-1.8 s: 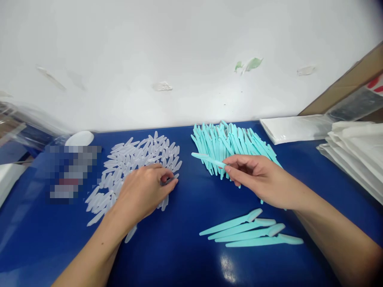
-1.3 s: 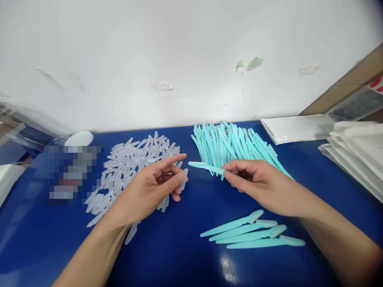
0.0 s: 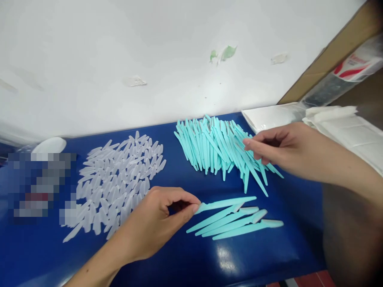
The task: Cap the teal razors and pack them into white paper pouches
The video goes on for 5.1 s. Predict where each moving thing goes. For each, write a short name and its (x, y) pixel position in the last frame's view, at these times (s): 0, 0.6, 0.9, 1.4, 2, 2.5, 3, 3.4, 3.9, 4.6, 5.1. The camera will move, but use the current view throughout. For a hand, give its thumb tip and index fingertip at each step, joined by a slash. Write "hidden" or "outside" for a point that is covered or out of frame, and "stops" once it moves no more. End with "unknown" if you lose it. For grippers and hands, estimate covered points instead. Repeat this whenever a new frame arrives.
teal razor: (224, 203) (191, 200) (222, 198) (226, 210) (207, 221) stops
teal razor: hidden hidden hidden hidden (252, 146) (195, 186) (197, 170) (198, 174) (199, 173) (196, 177) (198, 178)
clear plastic razor cap: (196, 209) (181, 158) (226, 195) (233, 206) stops
clear plastic razor cap: hidden hidden hidden hidden hidden hidden hidden (162, 197) (156, 164) (165, 168) (176, 175)
left hand: (198, 205)/(201, 214) (193, 169)/(197, 183) (222, 203)/(221, 194) (222, 213)/(232, 211) (162, 178)/(169, 166) (172, 164)/(173, 159) (153, 196)/(151, 197) (163, 199)/(164, 199) (159, 153)/(162, 153) (166, 160)/(164, 164) (179, 170)/(176, 173)
right hand: (242, 147)/(261, 161) (212, 200)/(231, 212) (259, 131)/(270, 145) (251, 148)/(253, 151) (255, 144)/(254, 146) (201, 186)/(213, 197) (197, 171)/(203, 181) (197, 173)/(207, 184) (200, 173)/(210, 185) (198, 181)/(206, 192) (197, 181)/(206, 193)

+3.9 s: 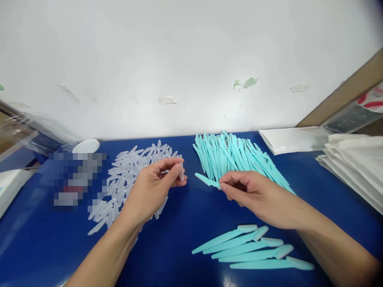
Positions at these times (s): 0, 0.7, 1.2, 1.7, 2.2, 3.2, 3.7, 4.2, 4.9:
teal razor: (220, 186) (217, 190) (218, 191) (223, 195) (229, 188) (222, 203) (218, 202) (233, 222) (227, 232)
clear plastic razor cap: (181, 171) (188, 177) (198, 186) (195, 189) (188, 184) (204, 203) (200, 174) (246, 216) (249, 219)
left hand: (185, 162)/(185, 162) (189, 170)/(185, 173) (201, 180)/(196, 183) (193, 193)/(205, 189) (180, 180)/(184, 182) (207, 202)/(209, 204) (213, 192)/(221, 199) (229, 225)/(237, 219) (219, 212)/(228, 208)
right hand: (220, 186)/(228, 199) (217, 193)/(225, 205) (216, 193)/(224, 206) (223, 198)/(235, 210) (230, 189)/(250, 201) (224, 200)/(233, 216) (224, 212)/(243, 233) (270, 152)/(283, 165) (268, 162)/(270, 166)

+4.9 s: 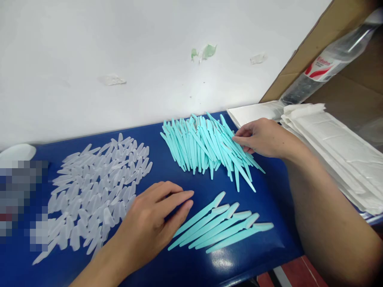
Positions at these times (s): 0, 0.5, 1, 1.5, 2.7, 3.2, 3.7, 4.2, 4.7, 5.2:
teal razor: (235, 139) (235, 134) (190, 174) (189, 178) (189, 167) (187, 173) (184, 178) (186, 178) (183, 178) (182, 190)
clear plastic razor cap: hidden hidden (144, 170) (150, 176) (187, 194) (145, 170) (149, 170) (147, 170) (160, 175) (169, 162)
left hand: (186, 201)/(196, 194) (164, 184)/(170, 180) (143, 175)/(147, 168) (150, 178)/(156, 173) (185, 197)/(193, 194) (149, 165)/(148, 164) (151, 165)/(150, 168) (152, 167)/(150, 170) (163, 171)/(166, 174) (180, 185)/(186, 199)
right hand: (234, 140)/(236, 144) (233, 140)/(238, 144) (191, 180)/(194, 183) (190, 186)/(193, 191) (189, 171)/(198, 182) (186, 178)/(196, 189) (184, 183)/(200, 192) (185, 184)/(197, 194) (184, 180)/(189, 191) (179, 202)/(190, 208)

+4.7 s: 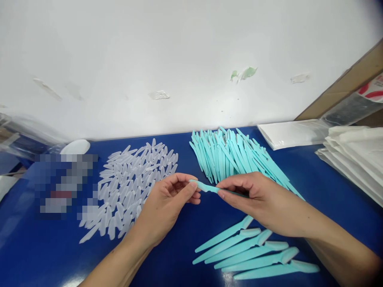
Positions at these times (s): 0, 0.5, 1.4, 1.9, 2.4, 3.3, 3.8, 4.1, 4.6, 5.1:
teal razor: (217, 191) (220, 203) (229, 223) (220, 236) stops
teal razor: hidden hidden hidden (265, 158) (204, 179) (218, 189) (217, 190) (218, 191) (218, 190) (218, 188)
clear plastic razor cap: (196, 183) (208, 173) (240, 217) stops
clear plastic razor cap: hidden hidden hidden hidden hidden hidden (164, 183) (175, 187) (183, 178) (193, 182)
left hand: (198, 180)/(198, 183) (217, 198)/(221, 213) (225, 225)/(234, 225) (199, 197)/(206, 198) (164, 168)/(169, 159) (174, 183)/(169, 187) (171, 180)/(164, 185) (177, 186)/(170, 195) (182, 170)/(177, 172) (190, 176)/(183, 180)
right hand: (217, 192)/(219, 205) (215, 214)/(225, 223) (270, 151)/(277, 158) (261, 155)/(262, 159) (235, 194)/(240, 202) (218, 191)/(226, 206) (217, 194)/(234, 209) (218, 193)/(236, 210) (217, 191)/(235, 208) (218, 192)/(235, 206)

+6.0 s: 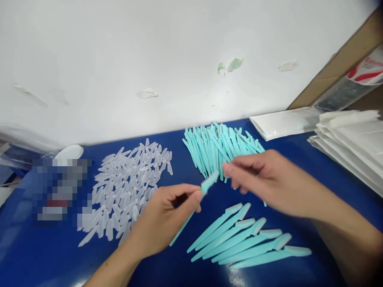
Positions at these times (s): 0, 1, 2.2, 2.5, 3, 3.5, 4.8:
teal razor: (194, 206) (220, 220) (217, 222) stops
teal razor: hidden (261, 158) (230, 160) (220, 173) (216, 182) (212, 182) (213, 180)
clear plastic razor cap: (210, 180) (234, 207) stops
clear plastic razor cap: hidden hidden (156, 205) (159, 202) (172, 197) (174, 172) (177, 173)
left hand: (204, 193)/(207, 205) (224, 222)/(227, 231) (155, 200)/(152, 204) (159, 204)/(154, 210) (173, 195)/(170, 203) (172, 167)/(168, 177) (174, 172)/(172, 170)
right hand: (221, 173)/(238, 190) (258, 152)/(261, 152) (231, 163)/(238, 168) (221, 178)/(231, 184) (215, 184)/(225, 194) (211, 186)/(219, 196) (214, 182)/(223, 193)

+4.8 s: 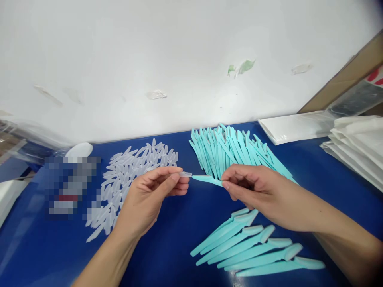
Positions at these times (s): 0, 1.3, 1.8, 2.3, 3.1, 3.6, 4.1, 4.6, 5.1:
teal razor: (221, 183) (211, 221) (232, 223) (222, 228) (222, 228) (222, 228) (222, 228) (229, 226) hidden
clear plastic razor cap: (184, 175) (213, 186) (241, 208) (237, 208) (237, 208) (237, 208) (237, 208) (242, 205) hidden
white paper pouch: (363, 142) (363, 142) (363, 142) outside outside hidden (366, 263) (325, 227) hidden
left hand: (182, 174)/(180, 172) (220, 204)/(223, 215) (236, 220)/(237, 217) (223, 221)/(221, 217) (218, 191)/(213, 165) (371, 224)/(380, 177) (242, 233)/(234, 238) (224, 228)/(223, 247) unknown
right hand: (222, 185)/(230, 197) (240, 192)/(255, 203) (288, 135)/(294, 147) (374, 154)/outside outside unknown

